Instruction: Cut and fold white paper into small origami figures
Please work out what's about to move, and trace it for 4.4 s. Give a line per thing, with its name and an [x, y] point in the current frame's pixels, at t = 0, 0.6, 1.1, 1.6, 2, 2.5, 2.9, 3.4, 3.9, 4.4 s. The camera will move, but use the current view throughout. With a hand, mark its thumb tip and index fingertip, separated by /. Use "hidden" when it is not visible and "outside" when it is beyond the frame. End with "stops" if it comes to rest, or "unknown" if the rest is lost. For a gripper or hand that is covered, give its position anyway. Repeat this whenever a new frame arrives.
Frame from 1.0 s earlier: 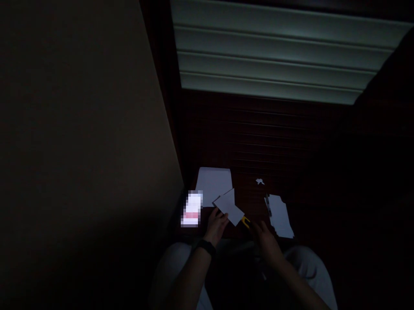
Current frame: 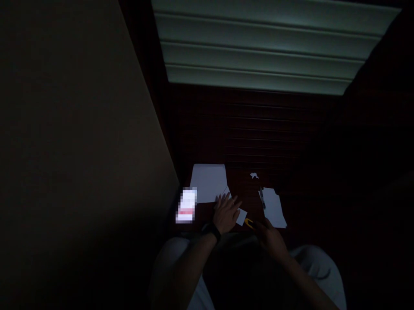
yellow utility knife: [249, 223] [248, 228] [248, 229] [247, 233] [248, 232] stops
left hand: [242, 213]/[243, 204] [243, 213]/[244, 202] [244, 214]/[244, 202] [243, 214]/[242, 202] [243, 214]/[242, 202] [234, 210]/[236, 199] [236, 214]/[235, 202] stops
right hand: [259, 232]/[253, 221] [258, 237]/[251, 225] [257, 238]/[251, 225] [258, 246]/[251, 231] [259, 244]/[252, 229] [264, 239]/[257, 226] [262, 239]/[255, 226] stops

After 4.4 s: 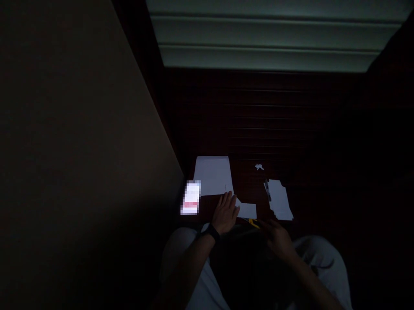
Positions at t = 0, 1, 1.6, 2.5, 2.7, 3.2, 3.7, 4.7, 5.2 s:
folded white paper sheet: [241, 208] [237, 207] [237, 208] [237, 214] [234, 202] [235, 202] [237, 202] [243, 205] [243, 207]
yellow utility knife: [254, 223] [248, 223] [243, 228] [280, 219] [287, 221] [259, 219] [253, 215] [251, 224] [251, 225]
left hand: [238, 207]/[237, 194] [234, 206]/[234, 194] [234, 206]/[234, 194] [241, 226]/[248, 218] [232, 208]/[236, 205] [224, 201]/[227, 198] [230, 205]/[235, 203] [241, 208]/[243, 196] unknown
right hand: [265, 231]/[257, 219] [259, 232]/[251, 220] [255, 235]/[246, 223] [274, 220]/[275, 219] [278, 221]/[276, 220] [262, 225]/[260, 214] [260, 222]/[259, 216] [259, 232]/[255, 220] [258, 234]/[252, 221]

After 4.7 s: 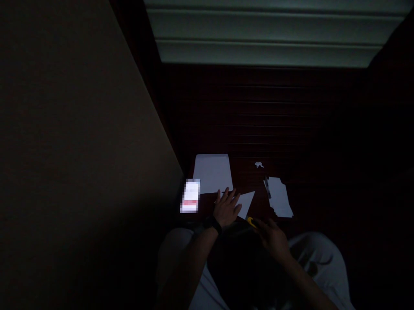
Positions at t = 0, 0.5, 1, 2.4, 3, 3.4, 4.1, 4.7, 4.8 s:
folded white paper sheet: [243, 203] [243, 205] [242, 206] hidden [239, 206] [239, 206] [234, 208] [242, 203] [246, 195]
yellow utility knife: [252, 221] [252, 222] [251, 220] [250, 226] [279, 188] [271, 188] [262, 185] stops
right hand: [259, 230]/[255, 218] [259, 231]/[252, 219] [259, 230]/[252, 219] [260, 243]/[251, 228] [278, 192]/[284, 195] [274, 191]/[280, 190] [233, 214]/[232, 198] [245, 192]/[247, 195] [249, 186]/[250, 190]

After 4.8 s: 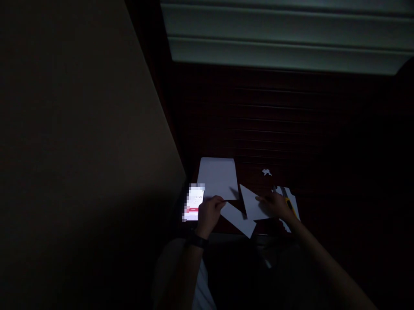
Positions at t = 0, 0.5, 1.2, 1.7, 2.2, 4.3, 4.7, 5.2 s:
folded white paper sheet: [254, 206] [271, 191] [299, 227] [339, 218] [293, 212] [278, 202] [247, 190] [243, 193]
yellow utility knife: [289, 204] [289, 204] [331, 205] [379, 205] [310, 198] [281, 190] stops
white paper strip: [237, 220] [242, 230] [238, 197] [283, 208] [282, 223] [292, 217] stops
left hand: [227, 205]/[226, 202] [240, 233]/[249, 225] [248, 214]/[256, 198] [298, 209]/[297, 202] [290, 210]/[291, 208] unknown
right hand: [260, 198]/[260, 202] [280, 187]/[278, 189] [302, 210]/[304, 217] [338, 208]/[328, 211] [295, 204]/[298, 210] [288, 189]/[288, 198] [253, 179]/[254, 184] [247, 180]/[250, 186]

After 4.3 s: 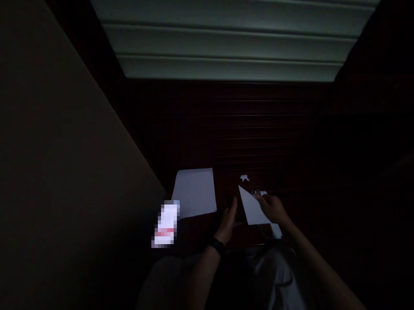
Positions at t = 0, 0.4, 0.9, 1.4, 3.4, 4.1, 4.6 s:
folded white paper sheet: [253, 210] [218, 201] [214, 202] [220, 191] [214, 190] [213, 201] [215, 203]
right hand: [258, 197]/[260, 206] [223, 190]/[225, 196] [218, 193]/[222, 199] [224, 185]/[226, 191] [223, 183]/[220, 183] [229, 192]/[226, 190] [232, 197]/[228, 196]

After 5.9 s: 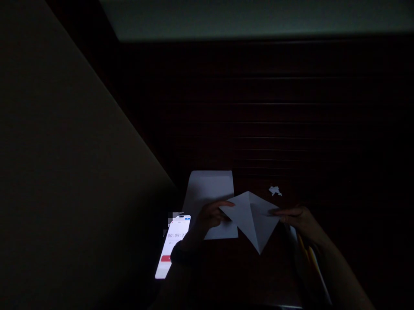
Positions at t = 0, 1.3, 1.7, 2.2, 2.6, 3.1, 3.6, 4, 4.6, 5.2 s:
left hand: [228, 219]/[233, 206] [242, 214]/[241, 216] [240, 210]/[238, 215] [241, 211]/[237, 203] [244, 213]/[241, 205] [243, 212]/[242, 206] [245, 214]/[244, 208] stops
right hand: [278, 218]/[273, 212] [271, 212]/[271, 215] [270, 210]/[272, 212] [251, 215]/[252, 203] [254, 214]/[258, 204] [255, 213]/[260, 203] [257, 211]/[264, 205] stops

